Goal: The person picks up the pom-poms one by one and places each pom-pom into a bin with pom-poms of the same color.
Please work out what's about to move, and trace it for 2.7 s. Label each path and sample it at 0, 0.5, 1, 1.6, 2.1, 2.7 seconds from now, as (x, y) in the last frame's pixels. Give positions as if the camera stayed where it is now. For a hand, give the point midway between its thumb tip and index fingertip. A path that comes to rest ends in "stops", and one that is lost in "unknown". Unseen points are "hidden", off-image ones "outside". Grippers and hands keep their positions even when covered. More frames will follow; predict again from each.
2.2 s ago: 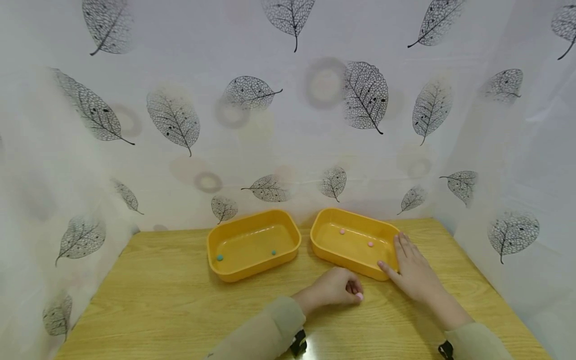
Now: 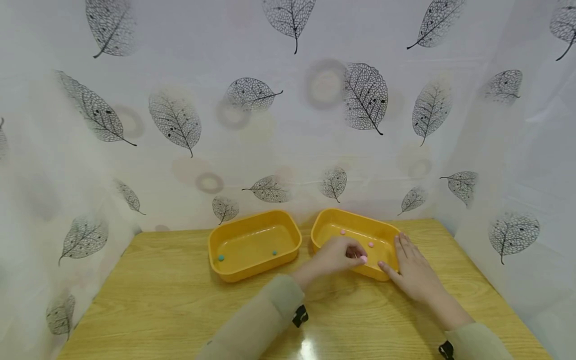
pink pom-pom: (364, 259) (359, 250) (353, 248) (348, 248) (347, 247) hidden
left hand: (367, 261) (362, 253) (355, 251) (350, 249) stops

